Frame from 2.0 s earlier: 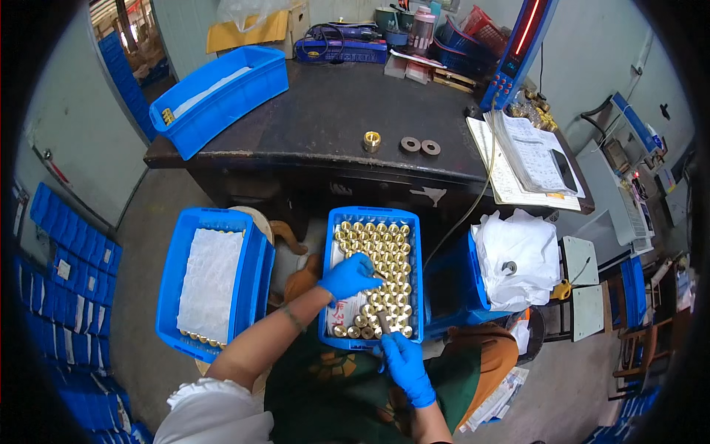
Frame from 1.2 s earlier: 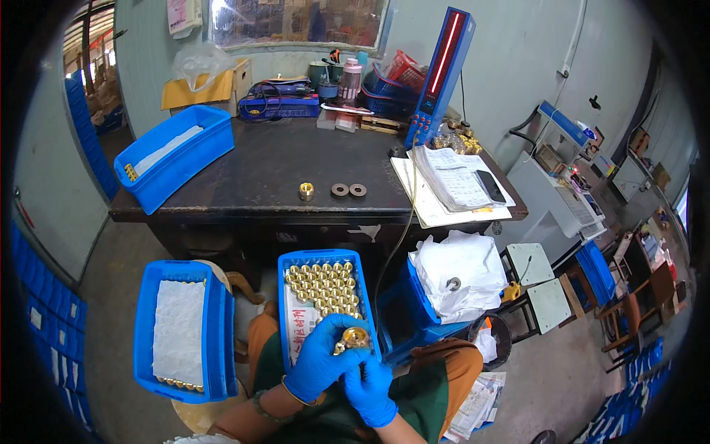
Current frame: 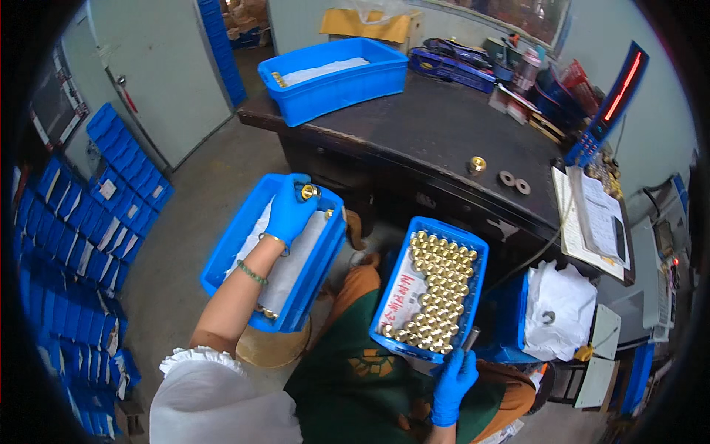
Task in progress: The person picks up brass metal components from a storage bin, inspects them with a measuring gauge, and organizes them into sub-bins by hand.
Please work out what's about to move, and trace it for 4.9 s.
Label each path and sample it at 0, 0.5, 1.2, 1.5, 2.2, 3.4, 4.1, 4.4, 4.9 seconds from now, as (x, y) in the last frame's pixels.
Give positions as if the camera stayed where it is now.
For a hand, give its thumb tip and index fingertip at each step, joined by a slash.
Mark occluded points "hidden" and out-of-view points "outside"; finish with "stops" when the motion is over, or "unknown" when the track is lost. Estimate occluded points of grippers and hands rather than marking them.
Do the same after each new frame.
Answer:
steel plug gauge probe: (472, 339) (458, 337) (451, 344) (443, 324) hidden (442, 333) (461, 340) (443, 330) (449, 333)
brass fitting: (307, 192) (321, 212) (330, 214) stops
brass fitting: hidden hidden (413, 252) (474, 300) (478, 331) (471, 173) (478, 169) stops
brass fitting: hidden hidden hidden hidden hidden hidden (420, 241) (445, 282) (480, 318)
left hand: (316, 199)/(311, 184) (315, 217)/(317, 213) (414, 265)/(410, 264) (458, 301)/(467, 291) (474, 344)/(480, 312) (462, 182)/(465, 152) (414, 259)/(411, 255) (434, 277)/(432, 279) (459, 331)/(474, 308)
right hand: (458, 351)/(450, 360) (446, 350)/(440, 353) (438, 357)/(437, 362) (432, 341)/(429, 346) (436, 347)/(441, 346) (428, 347)/(430, 351) (446, 350)/(443, 357) (437, 344)/(436, 349) (436, 343)/(434, 346)

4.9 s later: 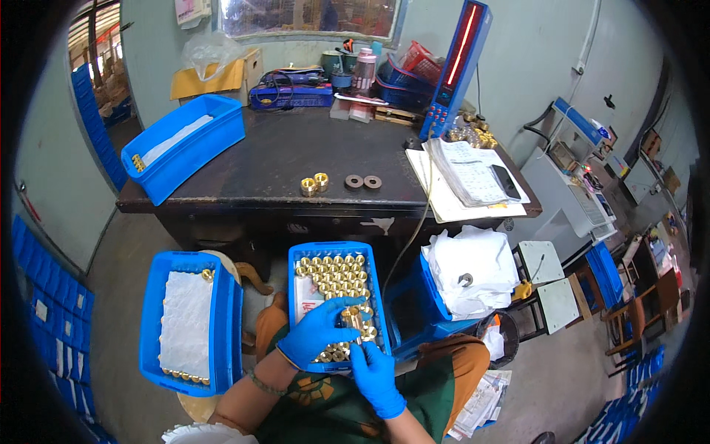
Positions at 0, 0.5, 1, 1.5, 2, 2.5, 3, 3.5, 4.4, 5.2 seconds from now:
steel plug gauge probe: (358, 337) (355, 338) (352, 339) (348, 340) (369, 340) (376, 341) (349, 325) (373, 343) hidden (375, 336)
brass fitting: (352, 319) (367, 334) (381, 353) (340, 283) (292, 184) stops
brass fitting: hidden hidden hidden hidden hidden (301, 259) (344, 304) (369, 324) (353, 324) (279, 186)
left hand: (358, 333)/(364, 308) (371, 345)/(366, 320) (379, 363)/(374, 323) (346, 296)/(335, 267) (296, 191)/(286, 164) (308, 261)/(306, 255) (343, 312)/(354, 293) (366, 337)/(365, 313) (358, 336)/(350, 301) (278, 200)/(271, 172)
right hand: (350, 350)/(352, 354) (354, 355)/(359, 355) (356, 365)/(361, 361) (343, 354)/(351, 357) (360, 354)/(366, 361) (365, 355)/(369, 364) (347, 340)/(347, 348) (361, 346)/(365, 346) (344, 351)/(348, 350) (368, 349)/(370, 355)

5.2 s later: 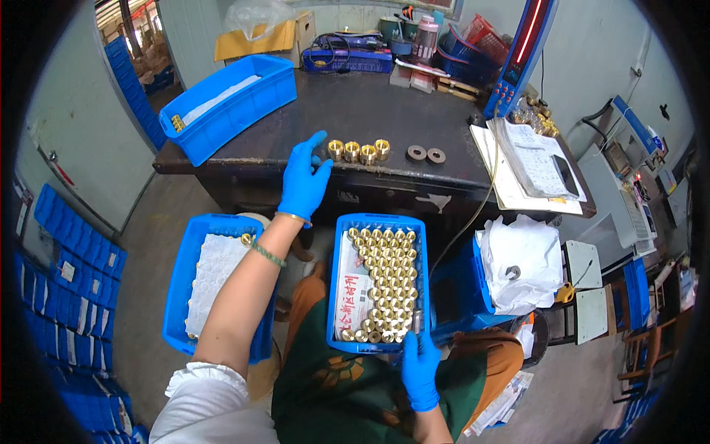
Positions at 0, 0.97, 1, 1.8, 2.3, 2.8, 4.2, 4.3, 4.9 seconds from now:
steel plug gauge probe: (417, 322) (388, 321) (390, 323) hidden hidden (394, 324) hidden hidden (393, 303)
blue bin with white paper and brass parts: (211, 283) (211, 283) (211, 283) (211, 283) (211, 283) (211, 283) (220, 297) (211, 311) (210, 352)
blue bin lined with newspaper: (267, 301) (267, 301) (267, 301) (267, 301) (267, 301) hidden (237, 314) (223, 327) (213, 364)
brass fitting: hidden (393, 296) (393, 298) (413, 329) (427, 335) (325, 171) (322, 148) stops
left hand: (329, 165)/(323, 134) (387, 296)/(396, 279) (391, 308)/(403, 289) (426, 342)/(437, 315) (432, 360)/(429, 307) (331, 181)/(321, 150) (215, 354)/(226, 342) (205, 368)/(213, 353) (188, 419)/(200, 414)
right hand: (407, 335)/(408, 341) (388, 338)/(385, 346) (386, 336)/(382, 343) (391, 349)/(396, 346) (399, 348)/(403, 342) (388, 338)/(393, 342) (267, 232)/(269, 226) (263, 249)/(262, 245) (220, 297)/(229, 286)

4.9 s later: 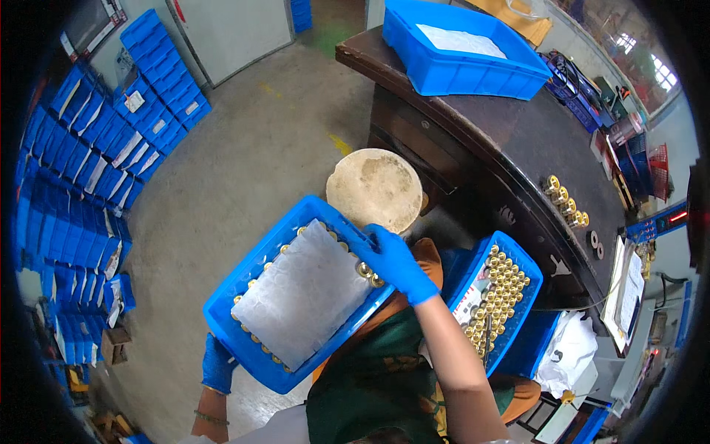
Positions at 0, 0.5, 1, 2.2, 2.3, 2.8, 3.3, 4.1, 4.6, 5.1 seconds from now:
blue bin with white paper and brass parts: (302, 293) (330, 258) (390, 190) (383, 180) stops
blue bin lined with newspaper: (302, 311) (299, 352) (299, 352) (316, 293) (320, 287) (325, 281) stops
brass fitting: (567, 205) (567, 205) (567, 205) (567, 205) (567, 205) (567, 205) (567, 205) (448, 280) (377, 257) hidden
brass fitting: (559, 194) (559, 194) (559, 194) (559, 194) (559, 194) (559, 194) (544, 188) (437, 257) hidden hidden
brass fitting: (550, 184) (550, 184) (550, 184) (550, 184) (550, 184) (550, 184) (531, 180) (436, 238) hidden hidden
left hand: (212, 334)/(225, 329) (210, 237)/(231, 243) (336, 127)/(338, 137) (271, 276)/(266, 266) (273, 269)/(271, 264) (432, 220)/(450, 201) (541, 178)/(543, 183) (435, 271)/(431, 257) (373, 258)/(366, 249) (457, 240)/(459, 226)
right hand: (356, 247)/(366, 236) (412, 240)/(408, 244) (450, 230)/(445, 226) (366, 298)/(391, 274) (373, 283)/(395, 261) (411, 317)/(427, 295) (445, 361)/(454, 348) (479, 368)/(485, 357) (462, 364)/(466, 352) (458, 364)/(456, 355)

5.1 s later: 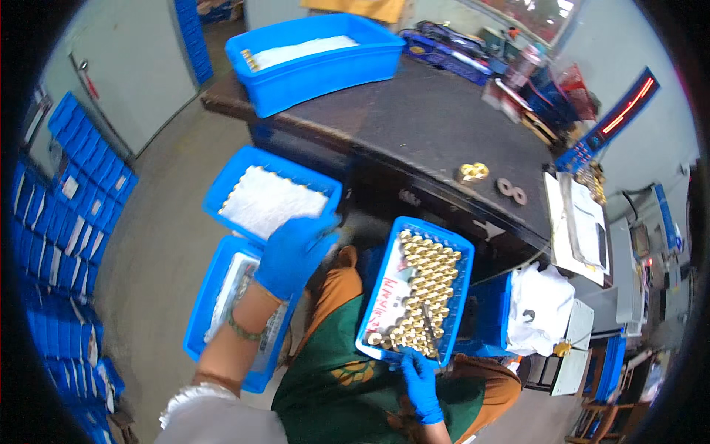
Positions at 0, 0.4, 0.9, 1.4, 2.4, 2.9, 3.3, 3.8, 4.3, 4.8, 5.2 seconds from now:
steel plug gauge probe: (427, 321) (427, 321) (427, 321) (427, 321) (427, 321) (427, 321) (425, 315) (446, 332) (438, 355) (415, 353) (398, 350)
brass fitting: (466, 173) (463, 177) (290, 252) (279, 257) (265, 263) hidden hidden hidden hidden hidden hidden
brass fitting: (479, 171) (479, 175) (293, 271) (285, 269) (275, 266) hidden hidden hidden hidden hidden hidden
brass fitting: hidden hidden hidden hidden hidden hidden hidden (412, 293) (459, 346) (459, 382) (473, 396)
left hand: (332, 239)/(334, 225) (472, 171)/(477, 172) (283, 265)/(280, 254) (264, 262)/(258, 259) (285, 282)/(290, 269) (249, 262)/(255, 256) (391, 279)/(395, 264) (411, 301)/(399, 297) (446, 351)/(453, 339) (460, 382)/(469, 363) (460, 405)/(470, 360)
right hand: (404, 360)/(400, 352) (413, 370)/(413, 358) (423, 360)/(421, 351) (409, 366)/(407, 360) (293, 316)/(300, 298) (298, 317)/(306, 296) (424, 327)/(434, 320) (439, 346)/(431, 344) (429, 366)/(422, 367) (414, 383)/(420, 377) (417, 390)/(424, 386)

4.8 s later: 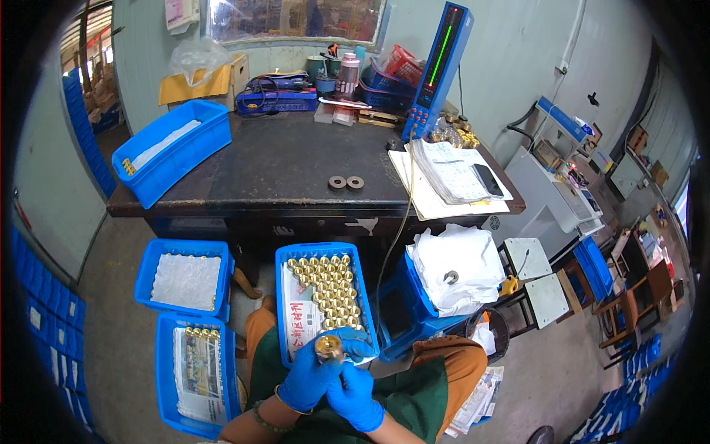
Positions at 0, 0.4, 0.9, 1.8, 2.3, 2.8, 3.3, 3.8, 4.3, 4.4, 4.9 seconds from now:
steel plug gauge probe: (323, 351) (311, 355) (297, 360) (304, 353) (332, 344) (337, 343) (325, 347) hidden hidden hidden (351, 339)
brass fitting: (328, 349) (344, 357) (227, 324) (179, 331) (179, 331) (179, 331) (179, 331) (179, 331) (179, 331) (179, 331) hidden
brass fitting: hidden hidden hidden hidden (309, 295) (322, 295) (318, 329) (339, 340) (326, 338) (324, 332) (195, 264)
left hand: (344, 353)/(350, 335) (352, 372)/(344, 330) (235, 332)/(227, 322) (249, 308)/(244, 298) (319, 297)/(311, 298) (316, 292)/(316, 291) (330, 339)/(330, 321) (324, 343)/(346, 329) (325, 351)/(319, 318) (324, 341)/(315, 312) (211, 267)/(206, 262)
right hand: (323, 373)/(326, 367) (328, 378)/(334, 373) (301, 375)/(303, 374) (307, 368)/(310, 373) (329, 361)/(329, 367) (339, 358)/(336, 369) (326, 359)/(328, 354) (329, 362)/(331, 362) (321, 364)/(324, 362) (318, 360)/(320, 359) (350, 356)/(347, 364)

